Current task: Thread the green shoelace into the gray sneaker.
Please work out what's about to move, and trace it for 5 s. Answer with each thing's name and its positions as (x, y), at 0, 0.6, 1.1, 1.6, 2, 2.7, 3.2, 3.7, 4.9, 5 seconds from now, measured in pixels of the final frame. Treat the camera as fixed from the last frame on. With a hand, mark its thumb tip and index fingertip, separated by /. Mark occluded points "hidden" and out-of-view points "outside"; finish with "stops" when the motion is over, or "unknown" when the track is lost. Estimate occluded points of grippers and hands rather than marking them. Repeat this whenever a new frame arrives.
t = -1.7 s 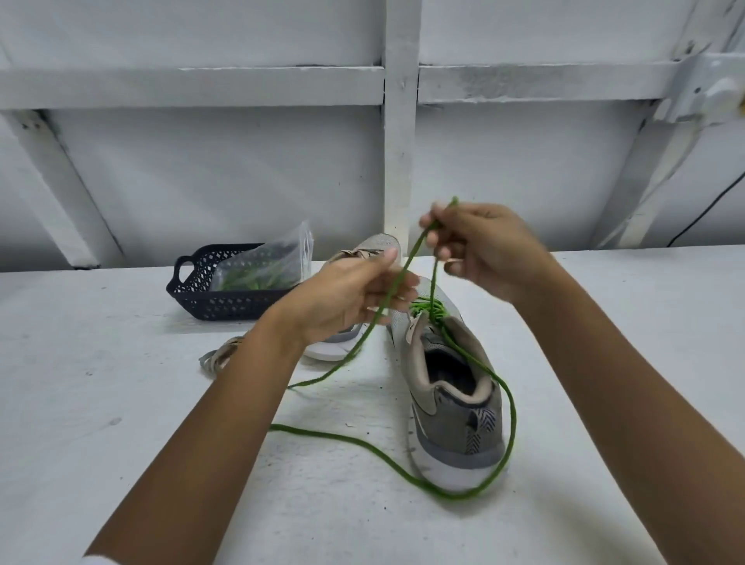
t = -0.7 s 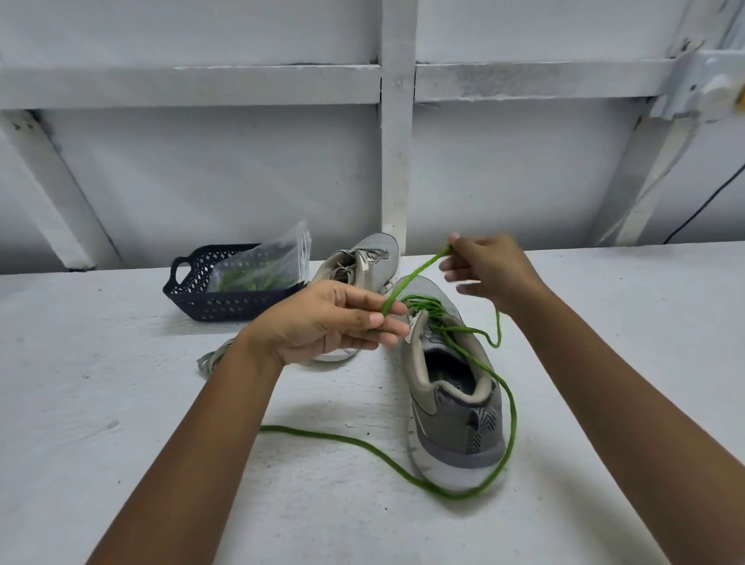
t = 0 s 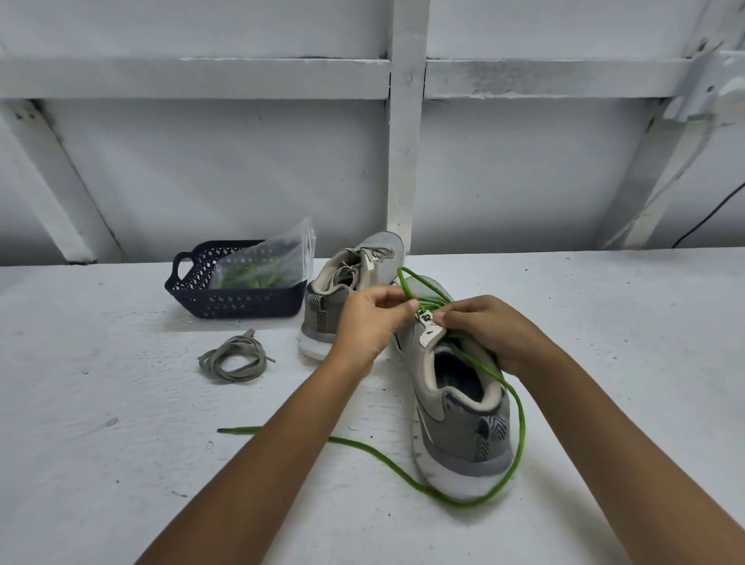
green shoelace: (428, 304) (431, 305) (433, 305) (435, 305) (429, 304) (434, 310) (438, 312) stops
left hand: (415, 306)/(417, 296) (421, 304)/(420, 303) (421, 306)/(419, 306) (423, 311)/(421, 318) (430, 310)/(424, 323) (418, 331)/(424, 315) (418, 327)/(425, 321) (421, 325)/(420, 309) (424, 329)/(408, 305) (429, 327)/(416, 302)
right hand: (430, 318)/(426, 324) (431, 317)/(426, 324) (432, 317)/(425, 326) (433, 313)/(425, 329) (431, 325)/(423, 331) (488, 268)/(491, 280) (460, 302)/(450, 302) (491, 314)/(501, 340) (467, 310)/(474, 326) (453, 269)/(462, 285)

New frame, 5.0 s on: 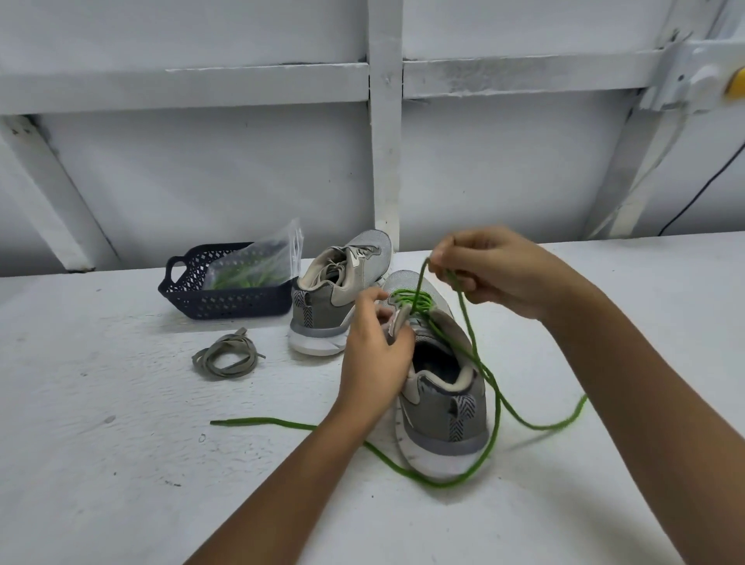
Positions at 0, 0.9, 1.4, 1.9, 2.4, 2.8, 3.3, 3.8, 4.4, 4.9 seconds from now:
left hand: (409, 317)/(395, 293) (341, 211)/(369, 232) (352, 219)/(360, 223) (455, 298)/(428, 320) (441, 320)/(437, 319) (441, 318)/(436, 317) (437, 317)/(432, 312) (421, 305)/(422, 309) (342, 279)/(349, 280) (435, 319)/(432, 323)
right hand: (426, 260)/(433, 274) (418, 265)/(412, 282) (425, 271)/(414, 286) (466, 287)/(456, 286) (459, 305)/(457, 299) (448, 307)/(452, 304) (447, 315)/(440, 316) (438, 316)/(433, 318) (441, 315)/(434, 307) (442, 314)/(431, 314)

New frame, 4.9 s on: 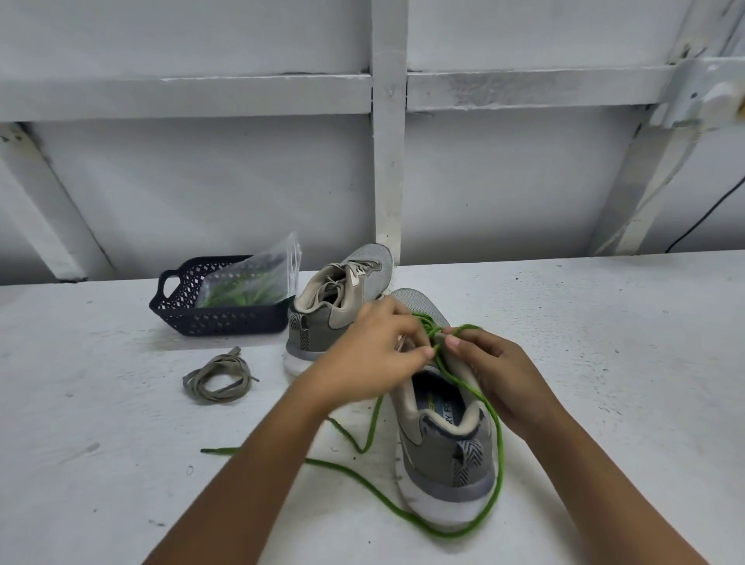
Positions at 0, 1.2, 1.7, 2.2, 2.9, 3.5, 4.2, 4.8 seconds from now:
green shoelace: (430, 328) (429, 330) (440, 349) (445, 345) (426, 319) (413, 327) (405, 323) (407, 325)
left hand: (438, 348)/(434, 353) (444, 356)/(444, 368) (438, 366)/(443, 341) (438, 335)/(443, 334) (430, 323)/(449, 341) (385, 276)/(402, 294) (387, 330)/(397, 327) (398, 327)/(398, 327)
right hand: (445, 342)/(433, 340) (441, 339)/(441, 324) (474, 360)/(473, 366) (502, 372)/(506, 400) (441, 215)/(434, 229) (401, 270)/(399, 290) (402, 327)/(422, 362) (410, 337)/(406, 353)

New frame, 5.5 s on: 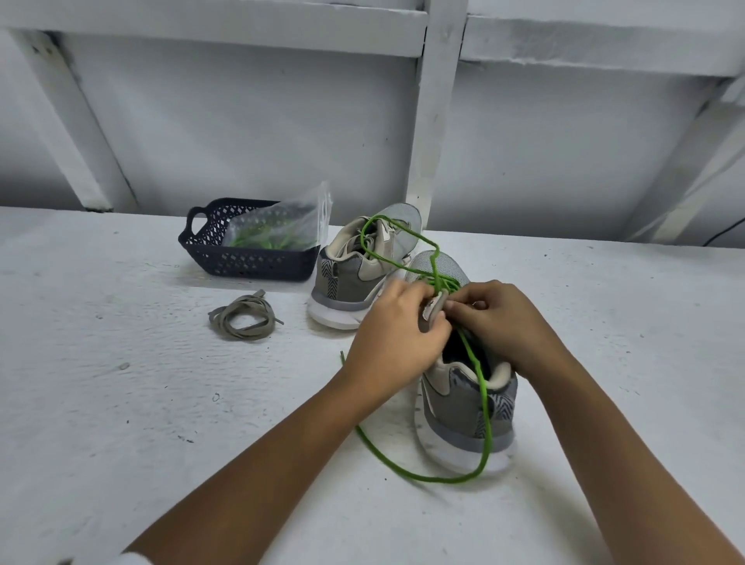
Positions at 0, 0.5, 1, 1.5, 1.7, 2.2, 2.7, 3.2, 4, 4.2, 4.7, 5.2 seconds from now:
green shoelace: (442, 283) (451, 287) (452, 289) (455, 291) (458, 293) (472, 298) (481, 303) (455, 288) stops
left hand: (441, 306)/(435, 284) (432, 310)/(427, 291) (434, 309)/(434, 297) (433, 305)/(430, 298) (431, 304)/(427, 295) (442, 305)/(434, 296) (505, 260)/(514, 295) (462, 188)/(473, 213) (503, 314)/(466, 329) (499, 315)/(473, 325) (485, 313)/(476, 316) (471, 310)/(468, 314)
right hand: (444, 303)/(440, 313) (507, 268)/(515, 281) (508, 292)/(502, 299) (489, 310)/(498, 328) (554, 327)/(562, 346) (554, 267)/(549, 286) (508, 179)/(481, 188) (470, 267)/(451, 277) (494, 294)/(482, 284) (497, 303)/(497, 293) (496, 304)/(501, 296) (489, 310)/(482, 313)

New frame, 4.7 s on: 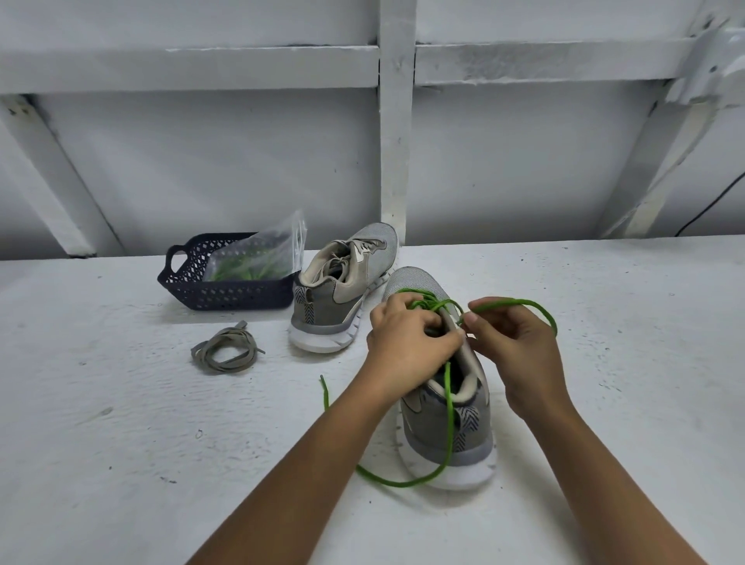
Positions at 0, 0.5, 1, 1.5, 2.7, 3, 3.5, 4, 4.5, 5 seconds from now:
green shoelace: (431, 303) (429, 303) (428, 301) (434, 307) (426, 317) (422, 318) (425, 312) (420, 313) (415, 310) (418, 305)
left hand: (456, 325)/(450, 329) (443, 323)/(442, 327) (445, 325)/(442, 324) (421, 312)/(422, 320) (410, 357)/(423, 364) (416, 346)/(431, 365) (418, 358)/(423, 362) (397, 263)/(403, 263) (404, 294)/(416, 311) (381, 343)/(399, 337)
right hand: (466, 315)/(469, 307) (460, 322)/(453, 326) (466, 322)/(460, 323) (452, 322)/(448, 324) (453, 322)/(449, 321) (452, 332)/(431, 321) (479, 340)/(464, 370) (411, 266)/(412, 295) (392, 272)/(393, 297) (445, 234)/(438, 247)

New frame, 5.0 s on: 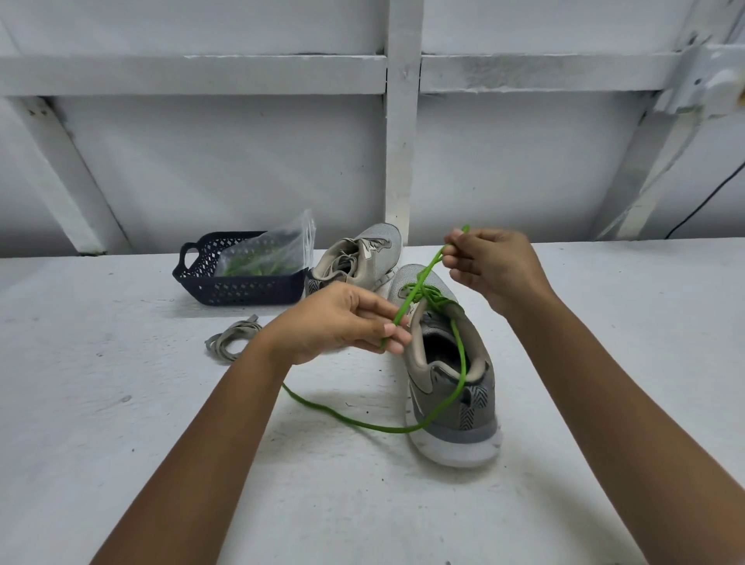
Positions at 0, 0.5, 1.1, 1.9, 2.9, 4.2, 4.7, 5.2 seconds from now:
green shoelace: (427, 296) (421, 294) (419, 291) (431, 298) (435, 296) (454, 305) (450, 304) (437, 298)
left hand: (393, 330)/(411, 324) (392, 304)/(392, 296) (414, 304)/(418, 308) (419, 315)/(405, 298) (420, 311)/(421, 298) (489, 338)/(442, 321) (447, 317)/(444, 320) (445, 295)/(442, 293)
right hand: (451, 230)/(445, 242) (427, 315)/(426, 315) (418, 320)/(414, 309) (486, 268)/(495, 276) (482, 344)/(494, 350) (458, 283)/(470, 304) (463, 317)/(454, 317) (447, 299)/(449, 296)

